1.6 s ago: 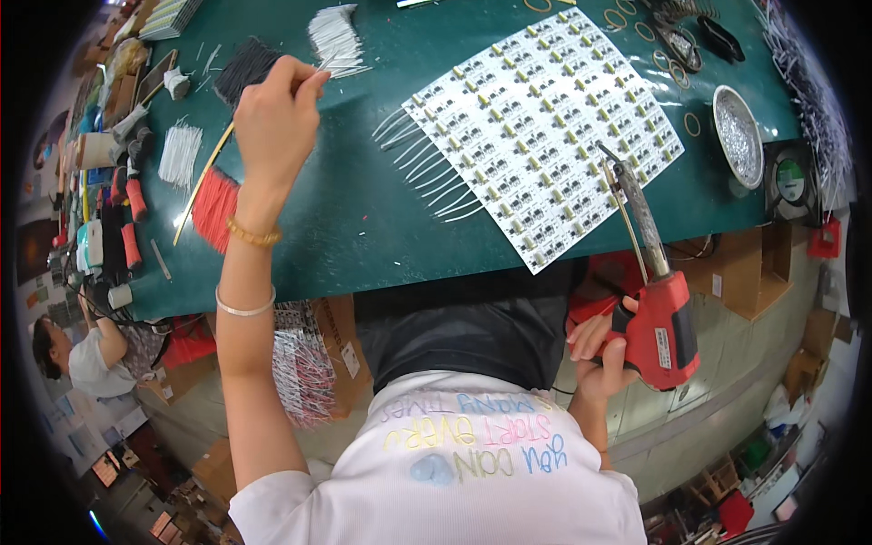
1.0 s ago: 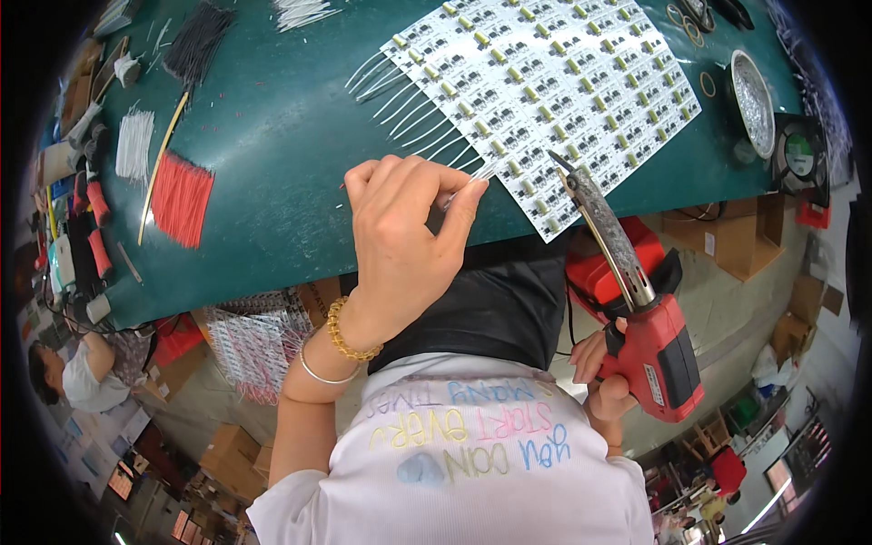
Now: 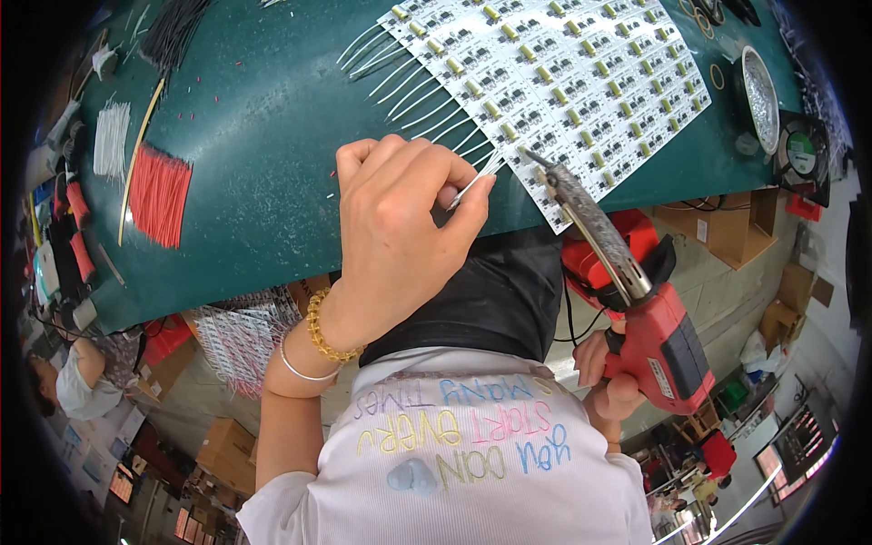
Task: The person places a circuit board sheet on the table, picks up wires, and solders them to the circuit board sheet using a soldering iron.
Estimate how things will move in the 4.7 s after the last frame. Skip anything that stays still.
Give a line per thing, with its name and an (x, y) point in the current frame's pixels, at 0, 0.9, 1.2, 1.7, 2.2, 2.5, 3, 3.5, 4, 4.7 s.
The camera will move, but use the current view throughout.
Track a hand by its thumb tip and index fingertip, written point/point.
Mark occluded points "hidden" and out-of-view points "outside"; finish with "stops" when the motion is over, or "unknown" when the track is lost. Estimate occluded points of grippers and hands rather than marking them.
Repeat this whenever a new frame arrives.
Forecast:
red soldering gun: (657, 330) (657, 338) (649, 329) (655, 336) (666, 344) (654, 342) (644, 334) (664, 344) (649, 345) (655, 349)
small bunch of white wires: (474, 181) (493, 173) (497, 171) (497, 169) (509, 189) (493, 195) (487, 198) (491, 179) (500, 199) (506, 192)
left hand: (477, 182)/(460, 194) (487, 182)/(477, 193) (494, 182)/(480, 192) (494, 182)/(479, 191) (493, 197)/(485, 201) (497, 195)/(483, 204) (498, 196)/(482, 206) (485, 191)/(473, 193) (503, 199)/(494, 201) (501, 196)/(491, 201)
right hand: (619, 390)/(609, 308) (633, 400)/(615, 306) (623, 392)/(608, 317) (627, 395)/(613, 307) (642, 409)/(629, 316) (632, 408)/(617, 317) (617, 393)/(608, 320) (632, 410)/(620, 313) (626, 406)/(610, 327) (629, 408)/(617, 323)

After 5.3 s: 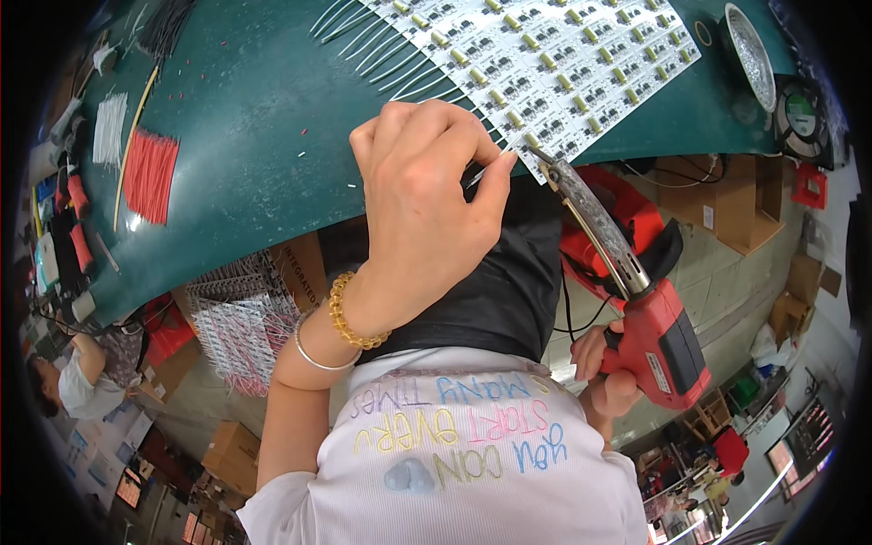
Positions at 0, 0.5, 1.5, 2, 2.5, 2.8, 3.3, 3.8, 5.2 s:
red soldering gun: (657, 326) (659, 326) (664, 344) (659, 340) (662, 339) (657, 331) (664, 335) (663, 334) (666, 342)
small bunch of white wires: (493, 161) (497, 162) (519, 171) (522, 176) (514, 166) (516, 166) hidden hidden (519, 172)
left hand: (496, 159)/(485, 166) (496, 160)/(487, 168) (509, 178)/(498, 186) (509, 182)/(503, 189) (502, 174)/(496, 181) (506, 173)/(494, 182) unknown
right hand: (625, 393)/(615, 306) (625, 386)/(615, 307) (634, 425)/(630, 325) (625, 399)/(615, 321) (632, 403)/(621, 317) (627, 393)/(615, 313) (630, 392)/(618, 314) (632, 391)/(620, 303) (636, 414)/(622, 318)

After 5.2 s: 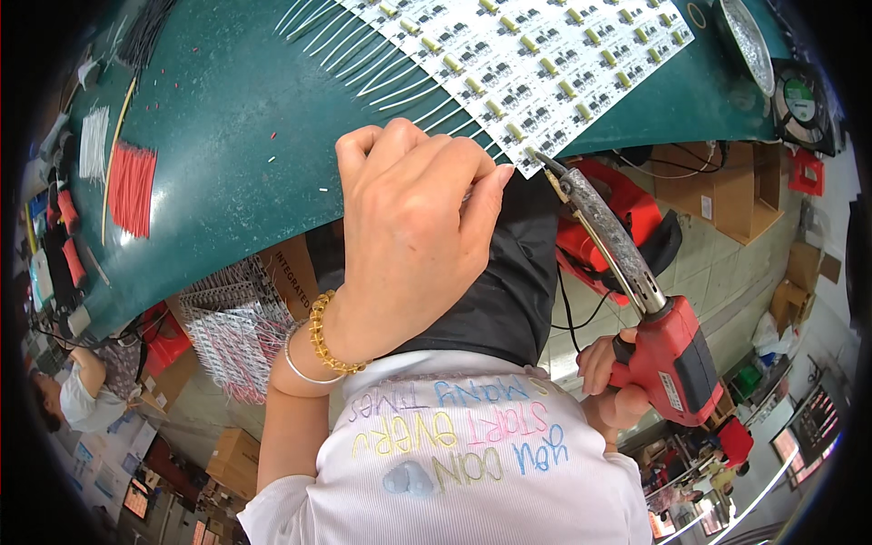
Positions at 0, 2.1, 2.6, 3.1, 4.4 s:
red soldering gun: (669, 343) (656, 347) (664, 345) (674, 328) (689, 253)
white circuit board sheet: (518, 30) (518, 30) (518, 30) (518, 30) (527, 7)
small bunch of white wires: (503, 165) (509, 174) (511, 172) (506, 178) (502, 195)
left hand: (494, 171)/(483, 185) (493, 181)/(487, 186) (494, 180)/(488, 184) (481, 182)/(472, 185) (355, 12)/outside
right hand: (638, 422)/(622, 318) (621, 409)/(609, 320) (635, 406)/(621, 307) (622, 334)/(638, 296) (615, 263)/(651, 215)

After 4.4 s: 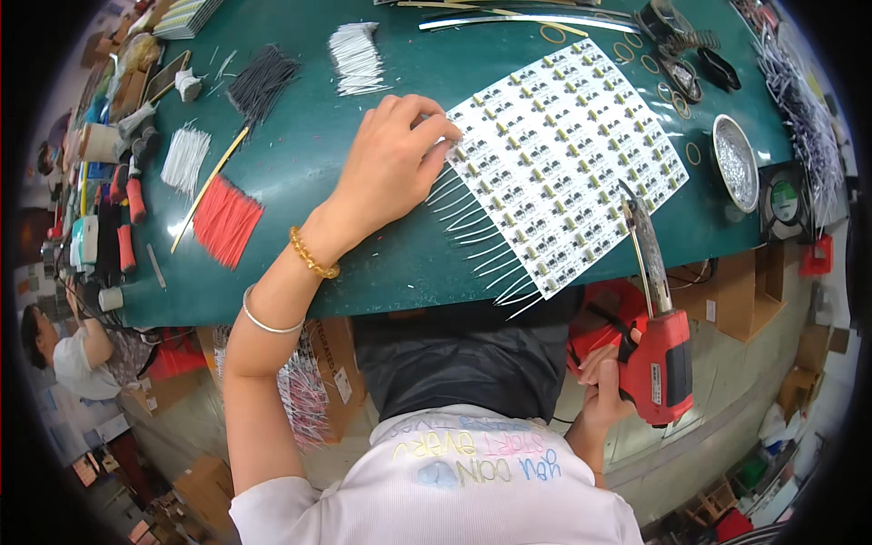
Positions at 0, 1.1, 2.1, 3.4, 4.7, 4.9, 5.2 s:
red soldering gun: (662, 350) (650, 360) (667, 363) (693, 350) (653, 320) (649, 313) (662, 304)
long flat metal strip: (525, 18) (525, 18) (525, 18) (525, 18) (516, 193) (517, 194) (525, 201)
left hand: (444, 150)/(451, 137) (490, 207)/(492, 192) (520, 256)/(516, 223) (380, 13)/(389, 12) (422, 75)/(429, 76) (428, 78)/(431, 78) (434, 93)/(428, 85)
right hand: (604, 359)/(635, 323) (592, 371)/(621, 334) (619, 369)/(643, 339) (644, 343)/(670, 321) (594, 308)/(628, 286) (591, 301)/(625, 282) (604, 292)/(642, 276)

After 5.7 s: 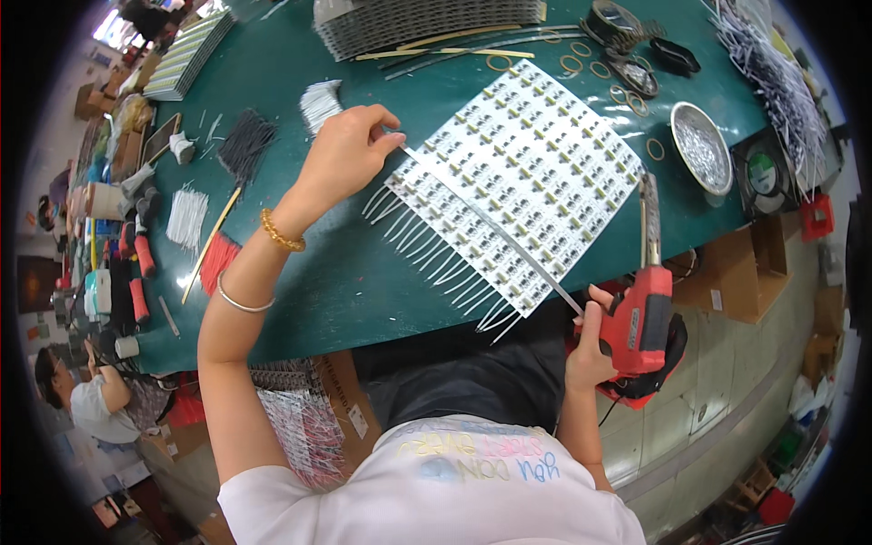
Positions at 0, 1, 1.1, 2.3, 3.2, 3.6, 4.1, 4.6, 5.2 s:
red soldering gun: (646, 305) (643, 325) (644, 325) (786, 186) (727, 198) (736, 218) (718, 214) (727, 220) (606, 177)
small bunch of white wires: hidden hidden hidden (343, 120) (341, 125) (360, 142) (348, 158) (364, 190) (417, 154)
left hand: (396, 139)/(391, 128) (374, 146)/(376, 132) (370, 146)/(373, 131) (352, 153)/(349, 147) (326, 139)/(328, 132) (348, 174)/(348, 163) (345, 188)/(344, 176) (360, 187)/(361, 190) (417, 159)/(407, 168)
right hand: (592, 303)/(622, 284) (583, 326)/(615, 298) (585, 326)/(616, 299) (751, 209)/(773, 210) (697, 231)/(709, 215) (697, 244)/(722, 216) (674, 246)/(699, 214) (678, 246)/(703, 212) (592, 229)/(595, 222)

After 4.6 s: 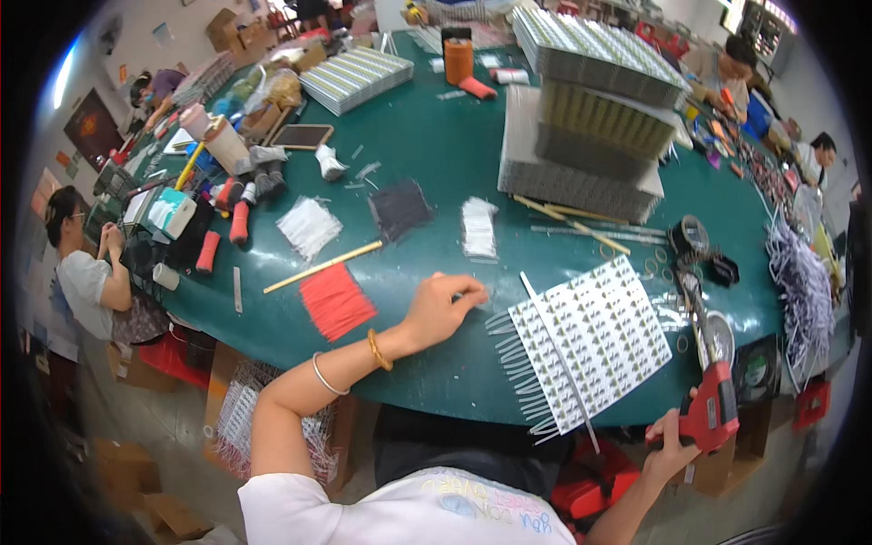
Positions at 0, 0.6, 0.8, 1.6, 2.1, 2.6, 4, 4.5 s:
red soldering gun: (713, 395) (646, 353) (643, 354) (634, 357) (647, 358) (637, 366) (636, 364) (675, 390)
small bunch of white wires: (481, 298) (527, 290) (520, 295) (519, 303) (520, 291) (523, 306) (511, 307) (534, 297)
left hand: (483, 297)/(481, 298) (529, 295)/(517, 298) (523, 300)/(510, 304) (522, 306)/(509, 307) (517, 298)/(509, 298) (527, 310)/(515, 313) (515, 310)/(503, 312) (528, 297)/(524, 295)
right hand: (674, 408)/(698, 388) (627, 384)/(629, 380) (625, 387)/(625, 380) (613, 391)/(614, 386) (636, 383)/(627, 370) (622, 398)/(622, 384) (618, 390)/(620, 375) (643, 415)/(651, 390)

